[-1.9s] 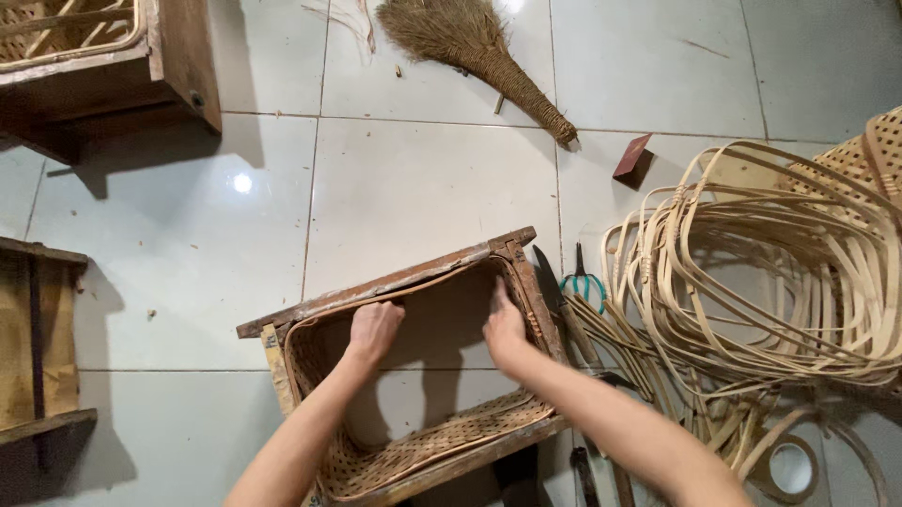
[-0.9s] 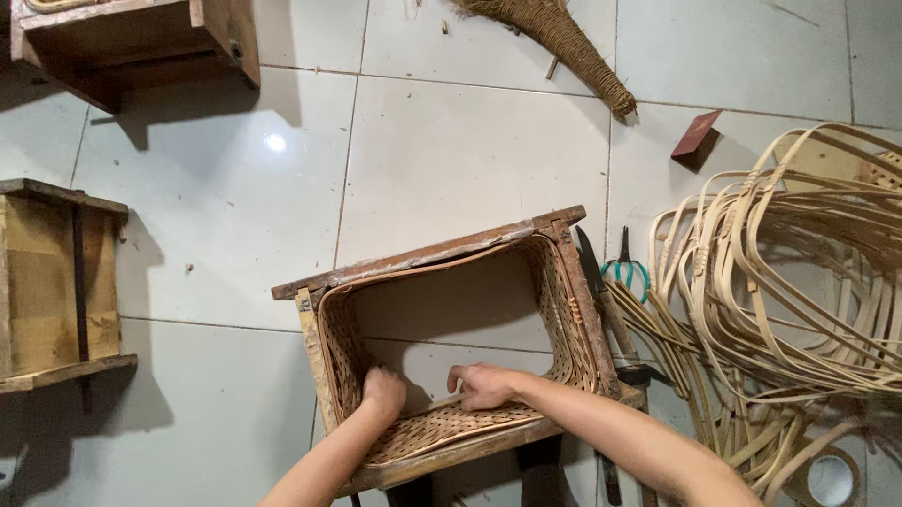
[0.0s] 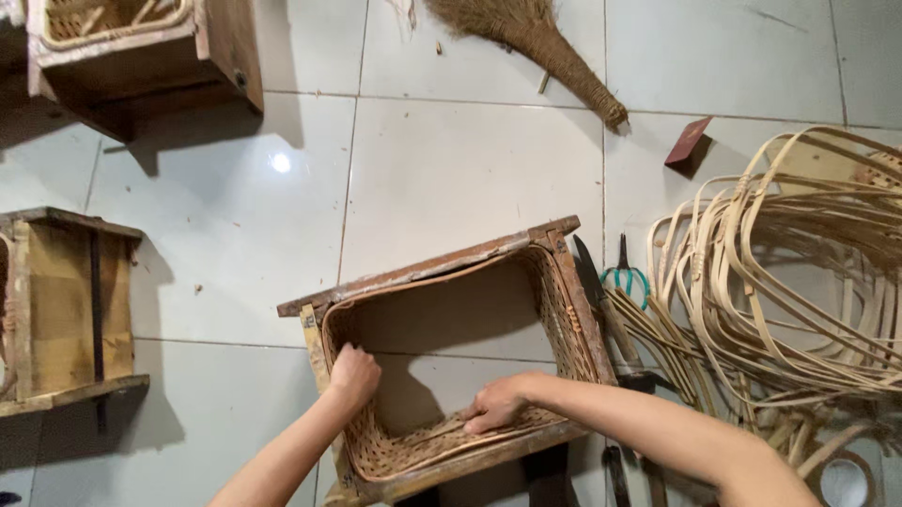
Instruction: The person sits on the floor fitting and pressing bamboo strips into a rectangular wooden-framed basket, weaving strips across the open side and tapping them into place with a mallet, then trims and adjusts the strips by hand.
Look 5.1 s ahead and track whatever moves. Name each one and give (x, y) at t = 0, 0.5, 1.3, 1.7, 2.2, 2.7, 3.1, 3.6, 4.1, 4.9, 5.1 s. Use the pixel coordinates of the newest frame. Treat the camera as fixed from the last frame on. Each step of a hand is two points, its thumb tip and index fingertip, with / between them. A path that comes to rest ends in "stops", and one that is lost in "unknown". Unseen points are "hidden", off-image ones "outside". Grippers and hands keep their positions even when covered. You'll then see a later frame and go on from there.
knife with long wooden handle: (603, 304) (603, 304) (603, 304) (603, 304) (603, 304) (603, 304) (607, 303) (654, 471) (647, 462) (648, 461) (664, 477)
left hand: (373, 372)/(366, 378) (373, 377)/(365, 377) (390, 362)/(380, 369) (475, 445)/(476, 436) (503, 448)/(509, 435) (519, 443)/(526, 431) (523, 441)/(527, 429) (537, 435)/(539, 425) stops
right hand: (467, 430)/(461, 418) (441, 274)/(428, 279) (440, 276)/(432, 281) (464, 399)/(462, 399) (663, 402)/(657, 389) (617, 317)/(623, 302) (586, 265)/(593, 247) (615, 428)/(621, 416) (619, 426)/(629, 423) (616, 414)/(624, 418) (624, 416)/(617, 417)

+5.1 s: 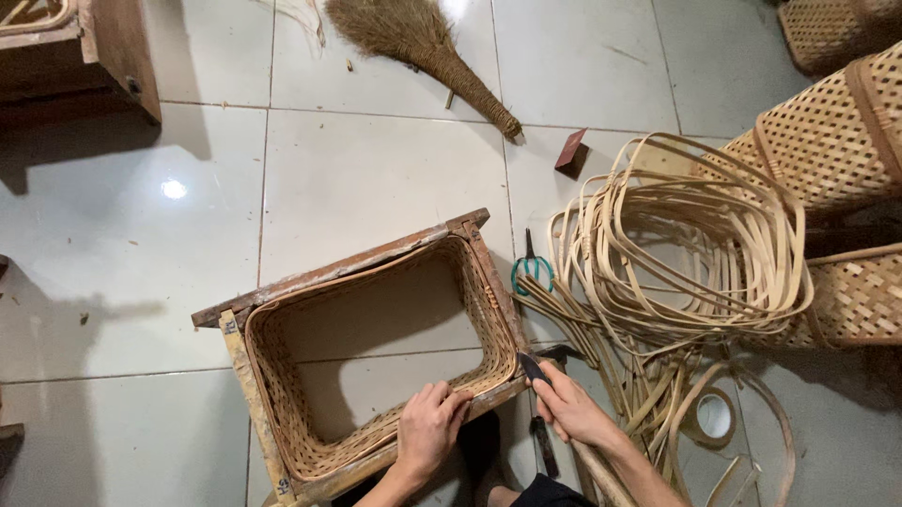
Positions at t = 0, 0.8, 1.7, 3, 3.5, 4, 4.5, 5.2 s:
knife with long wooden handle: (571, 427) (606, 385) (608, 409) (525, 228) (515, 198) (537, 261) (551, 252) (386, 248)
left hand: (466, 406)/(465, 397) (465, 407)/(464, 398) (464, 409)/(461, 401) (374, 278)/(370, 273) (372, 280)/(369, 275) (373, 277)/(371, 269) (371, 277)/(368, 271) (258, 325)/(240, 316)
right hand: (535, 381)/(530, 384) (530, 395)/(506, 365) (541, 385)/(534, 371) (467, 236)/(455, 229) (458, 233)/(459, 227) (488, 248)/(482, 243) (481, 253)/(478, 236) (324, 269)/(317, 267)

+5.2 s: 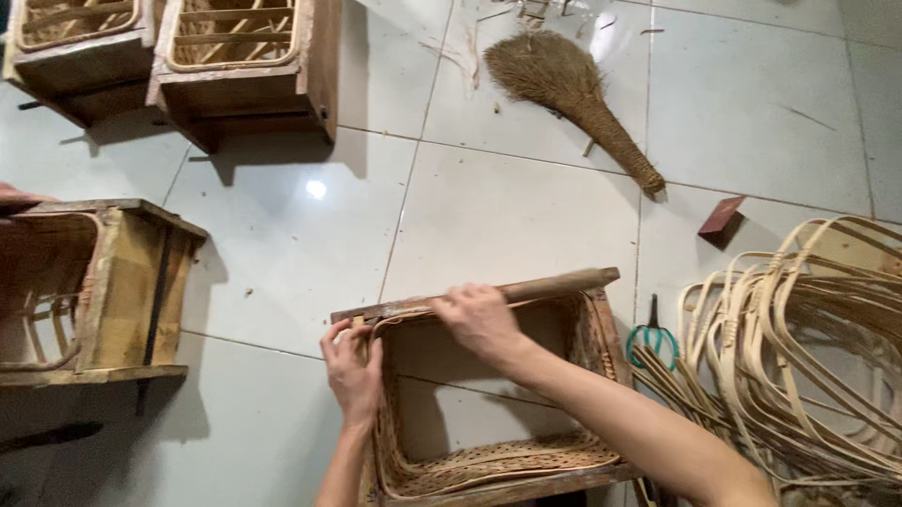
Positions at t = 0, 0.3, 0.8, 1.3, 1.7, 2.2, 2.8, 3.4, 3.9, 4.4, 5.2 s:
knife with long wooden handle: (507, 293) (450, 284) (441, 252) (466, 324) (490, 393) (526, 497) hidden hidden hidden outside outside
left hand: (376, 341)/(364, 328) (377, 336)/(369, 328) (376, 335)/(369, 326) (372, 398)/(372, 389) (406, 506)/(403, 495) outside/(404, 486) outside (408, 504)/(408, 476) (407, 506)/(412, 469) (489, 344)/(475, 294) (633, 503)/(677, 464)
right hand: (445, 303)/(438, 298) (405, 308)/(406, 306) (398, 303)/(400, 299) (435, 443)/(419, 420) (434, 494)/(430, 469) outside/(438, 468) (431, 505)/(421, 472) outside/(416, 476) outside/(420, 473) (656, 418)/(656, 390) (669, 492)/(668, 480)

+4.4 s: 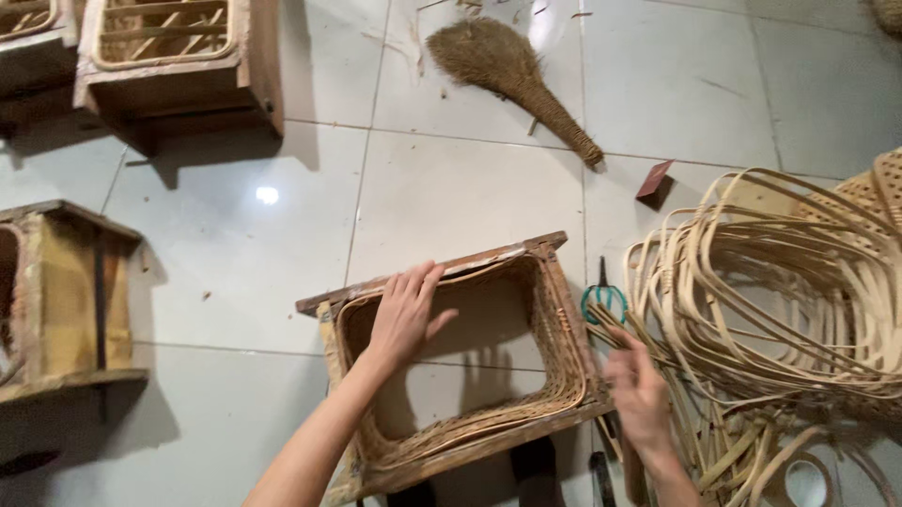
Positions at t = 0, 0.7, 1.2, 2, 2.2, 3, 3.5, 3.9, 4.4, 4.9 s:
knife with long wooden handle: (634, 444) (651, 462) (586, 489) stops
rectangular bamboo hoop: hidden hidden (809, 275) (523, 324) (494, 341) (491, 352) (465, 336) (466, 341) (457, 350) (456, 356)
left hand: (454, 315)/(436, 269) (587, 420)/(620, 381) unknown
right hand: (608, 363)/(607, 339) (626, 431)/(625, 422) (763, 324)/(767, 307) (513, 431)/(488, 412) (486, 449)/(465, 430) (490, 462)/(461, 441) (465, 435)/(453, 427) (463, 440)/(447, 433) (558, 270)/(568, 263) (556, 297)/(562, 288)

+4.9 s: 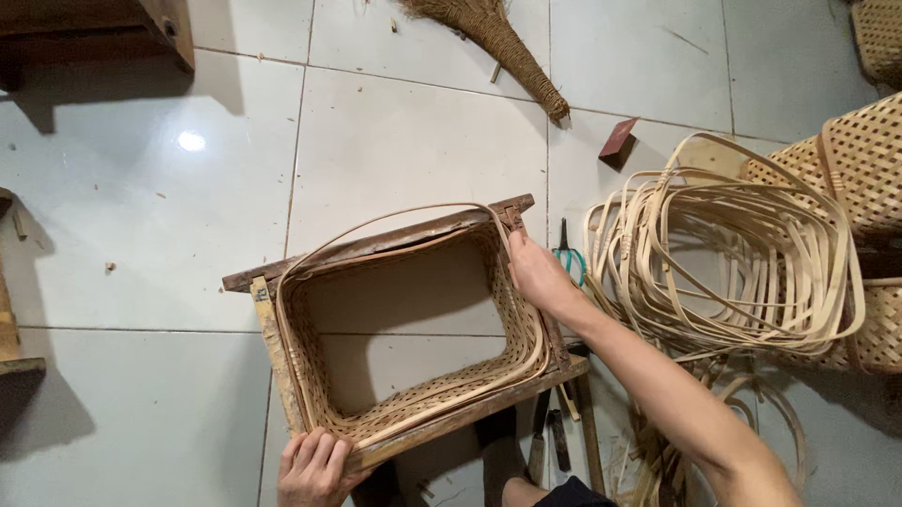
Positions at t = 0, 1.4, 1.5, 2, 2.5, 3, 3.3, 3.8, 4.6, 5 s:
left hand: (368, 466)/(344, 444) (377, 446)/(355, 424) (378, 444)/(355, 425) (382, 453)/(353, 438) (384, 455)/(353, 437) (292, 315)/(274, 321) (295, 317)/(265, 325) (299, 320)/(265, 326) (408, 289)/(413, 238) (420, 288)/(429, 244)
right hand: (514, 261)/(520, 251) (545, 361)/(528, 348) (536, 375)/(533, 349) (548, 409)/(531, 365) (372, 239)/(375, 230) (388, 267)/(393, 264) (393, 279)/(398, 274) (400, 292)/(406, 287) (417, 278)/(405, 265) (496, 248)/(504, 233)

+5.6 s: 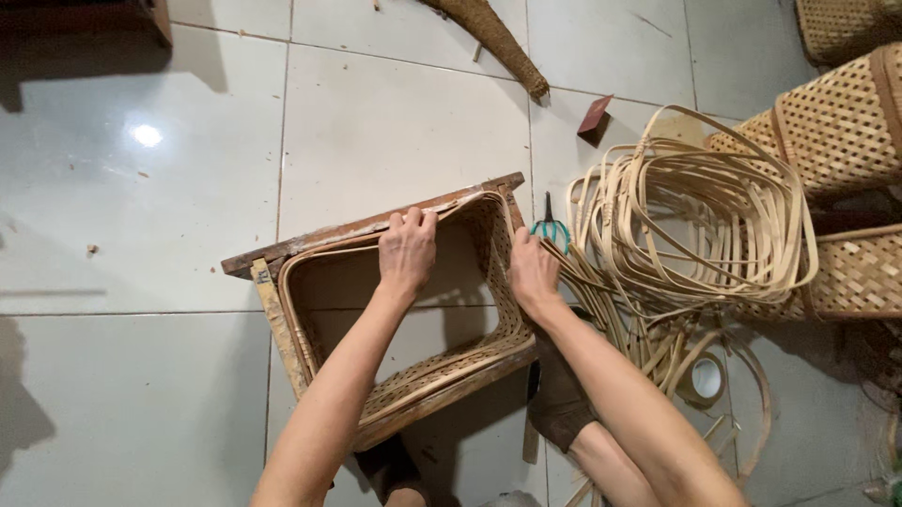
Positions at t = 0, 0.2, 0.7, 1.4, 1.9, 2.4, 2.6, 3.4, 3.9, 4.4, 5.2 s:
left hand: (423, 231)/(427, 220) (420, 231)/(426, 217) (423, 227)/(428, 214) (426, 248)/(425, 253) (425, 247)/(425, 250) (424, 245)/(425, 248) (418, 246)/(421, 246) (422, 246)/(406, 199) (425, 254)/(396, 199) (434, 251)/(393, 211) (429, 247)/(397, 219)
right hand: (522, 256)/(526, 238) (520, 268)/(526, 241) (520, 253)/(522, 244) (515, 250)/(517, 246) (518, 260)/(525, 251) (495, 222)/(494, 188) (496, 219)/(490, 190) (558, 336)/(537, 315) (430, 394)/(438, 378) (411, 401)/(416, 385) (404, 393)/(413, 377)

